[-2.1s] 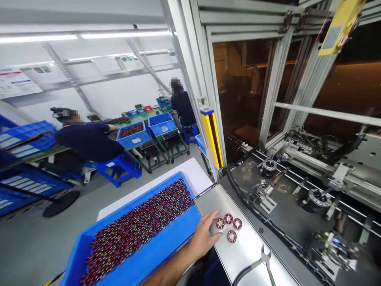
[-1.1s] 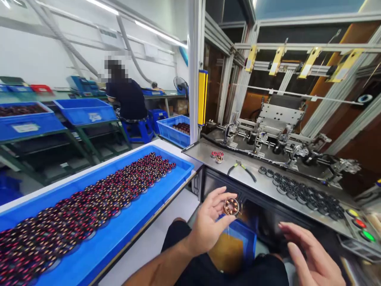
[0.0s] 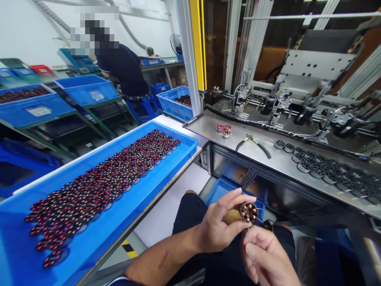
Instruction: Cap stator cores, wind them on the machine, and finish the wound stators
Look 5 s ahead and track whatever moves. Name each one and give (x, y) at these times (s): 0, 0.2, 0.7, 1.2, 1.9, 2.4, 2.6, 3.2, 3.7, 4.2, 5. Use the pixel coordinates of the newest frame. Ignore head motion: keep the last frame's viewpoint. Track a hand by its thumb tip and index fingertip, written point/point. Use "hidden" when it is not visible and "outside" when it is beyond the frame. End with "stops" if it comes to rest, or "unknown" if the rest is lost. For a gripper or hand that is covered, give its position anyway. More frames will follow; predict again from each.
copper-wound stator: (248, 212) (249, 208) (255, 219) (263, 228) (261, 215) (266, 225) (262, 223) (267, 230) (265, 230) (264, 227) (266, 238)
left hand: (247, 226)/(240, 189) (248, 223)/(241, 185) (267, 250)/(257, 197) (272, 262)/(263, 203) (273, 236)/(265, 205) (270, 239)/(275, 214) (274, 243)/(272, 213) (273, 241)/(279, 221) (276, 250)/(276, 223) (275, 249)/(274, 218) (271, 257)/(281, 231)
right hand: (246, 249)/(245, 256) (254, 257)/(252, 260) (268, 225)/(266, 247) (277, 238)/(267, 252) (264, 234)/(257, 248) (277, 232)/(277, 241) (273, 234)/(273, 240) (279, 234)/(281, 225) (278, 227)/(276, 237) (277, 236)/(278, 246) (284, 249)/(284, 247)

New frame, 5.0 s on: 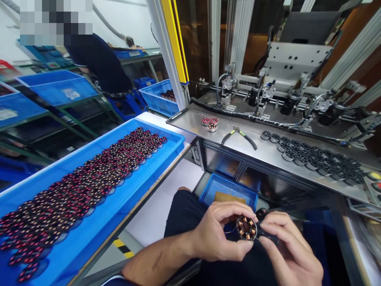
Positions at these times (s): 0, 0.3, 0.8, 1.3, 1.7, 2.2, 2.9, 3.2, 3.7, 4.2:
copper-wound stator: (246, 229) (247, 226) (253, 237) (258, 236) (257, 235) (258, 223) (262, 229) (261, 225) (260, 231) (256, 228)
left hand: (250, 246)/(259, 221) (251, 240)/(260, 218) (259, 270)/(266, 232) (270, 281)/(268, 226) (274, 267)/(266, 223) (250, 229)/(263, 227) (243, 226)/(260, 221) (258, 255)/(257, 222) (269, 260)/(264, 220) (262, 248)/(261, 213)
right hand: (264, 238)/(262, 236) (262, 243)/(261, 253) (266, 257)/(261, 243) (273, 247)/(269, 255) (271, 241)/(266, 243) (274, 231)/(270, 235) (283, 239)/(275, 242) (279, 237)/(275, 242) (265, 224)/(261, 236) (266, 220)/(263, 233)

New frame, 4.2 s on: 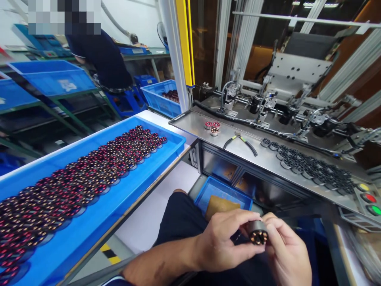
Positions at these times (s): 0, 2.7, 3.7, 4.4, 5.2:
copper-wound stator: (258, 233) (240, 237) (257, 218) (269, 238) (255, 223)
left hand: (264, 252)/(264, 218) (230, 215)/(245, 209) (258, 239)/(254, 213) (266, 280)/(273, 220) (254, 225)/(260, 212)

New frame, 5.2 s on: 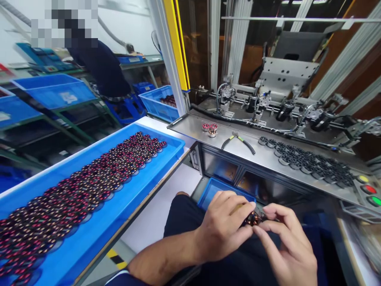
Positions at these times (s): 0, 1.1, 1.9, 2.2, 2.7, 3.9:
copper-wound stator: (253, 219) (249, 234) (243, 221) (236, 220) (203, 198) (230, 205)
green-handled cutting pliers: (237, 139) (237, 139) (237, 139) (237, 139) (232, 139) (250, 244)
left hand: (252, 221)/(256, 207) (252, 243)/(262, 228) (249, 242)/(250, 214) (238, 235)/(241, 213) (208, 208)/(207, 189) (235, 218)/(235, 197)
right hand: (259, 228)/(258, 229) (267, 242)/(267, 247) (267, 229)/(267, 231) (252, 220)/(253, 231) (228, 136)/(234, 136) (249, 261)/(246, 232)

